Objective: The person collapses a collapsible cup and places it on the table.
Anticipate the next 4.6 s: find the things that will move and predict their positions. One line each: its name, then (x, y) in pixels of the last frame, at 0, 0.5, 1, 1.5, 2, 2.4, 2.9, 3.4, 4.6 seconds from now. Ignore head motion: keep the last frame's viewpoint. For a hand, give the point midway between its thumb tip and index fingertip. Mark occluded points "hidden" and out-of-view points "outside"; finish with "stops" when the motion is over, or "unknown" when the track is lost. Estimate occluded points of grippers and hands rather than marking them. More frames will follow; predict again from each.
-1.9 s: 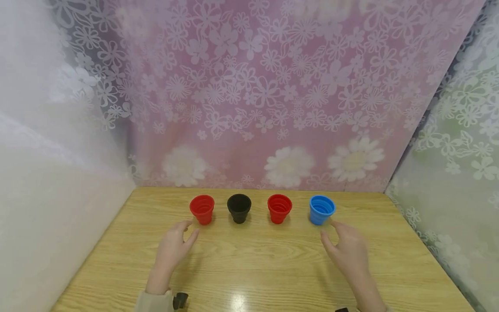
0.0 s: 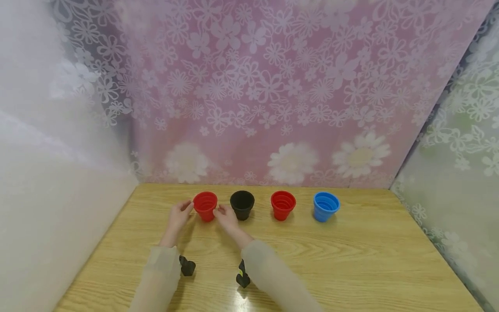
red collapsible cup: (205, 205) (205, 206) (205, 206) (212, 208) (223, 213) (236, 215) (253, 220) (264, 224) (267, 230)
left hand: (198, 202) (199, 203) (200, 204) (206, 207) (217, 211) (230, 214) (247, 221) (258, 225) (261, 219)
right hand: (222, 205) (221, 204) (220, 207) (228, 208) (239, 212) (253, 214) (271, 217) (282, 222) (282, 217)

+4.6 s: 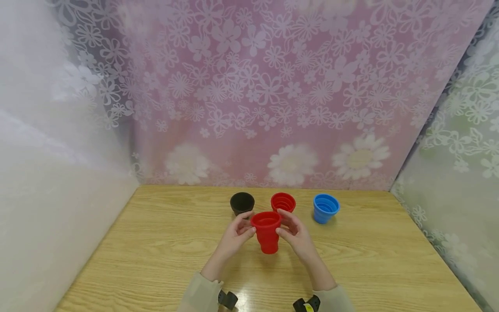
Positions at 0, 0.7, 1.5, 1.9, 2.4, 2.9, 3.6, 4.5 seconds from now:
right hand: (282, 218) (285, 210) (285, 214) (283, 216) (279, 218) (277, 222) (275, 224) (275, 227)

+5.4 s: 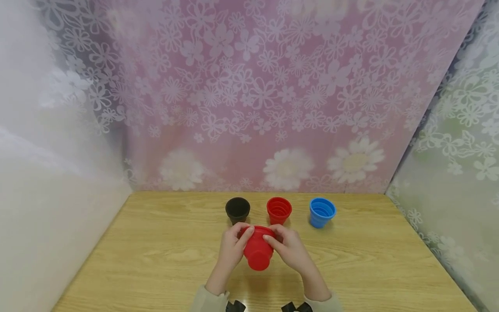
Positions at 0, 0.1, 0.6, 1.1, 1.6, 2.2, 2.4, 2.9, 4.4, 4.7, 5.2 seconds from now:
red collapsible cup: (259, 247) (259, 247) (259, 245) (262, 241) (261, 239) (261, 242) (259, 246) (258, 249) (265, 232) stops
right hand: (269, 235) (269, 235) (267, 233) (271, 231) (271, 230) (271, 229) (269, 230) (269, 232) (278, 224) stops

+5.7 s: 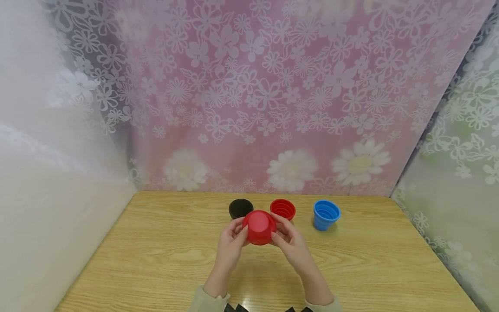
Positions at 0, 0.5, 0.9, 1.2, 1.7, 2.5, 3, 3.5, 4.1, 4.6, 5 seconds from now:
red collapsible cup: (259, 227) (263, 228) (261, 237) (259, 249) (264, 232) (264, 231) (265, 238) (265, 240) (265, 241) (265, 244) (265, 247)
left hand: (256, 222) (259, 224) (258, 224) (258, 234) (259, 220) (257, 226) (260, 235) (260, 236) (261, 227) (264, 227) (267, 228)
right hand: (274, 224) (275, 224) (275, 229) (270, 235) (281, 220) (279, 226) (277, 225) (277, 226) (276, 226) stops

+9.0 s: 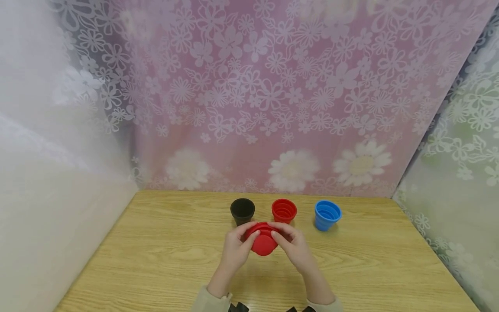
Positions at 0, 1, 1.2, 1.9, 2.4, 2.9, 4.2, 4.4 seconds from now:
red collapsible cup: (263, 238) (266, 234) (268, 233) (266, 233) (260, 226) (263, 226) (265, 236) (265, 233)
left hand: (265, 227) (263, 224) (265, 224) (264, 225) (257, 219) (260, 221) (259, 227) (260, 220)
right hand: (274, 229) (278, 223) (280, 222) (278, 223) (276, 221) (278, 221) stops

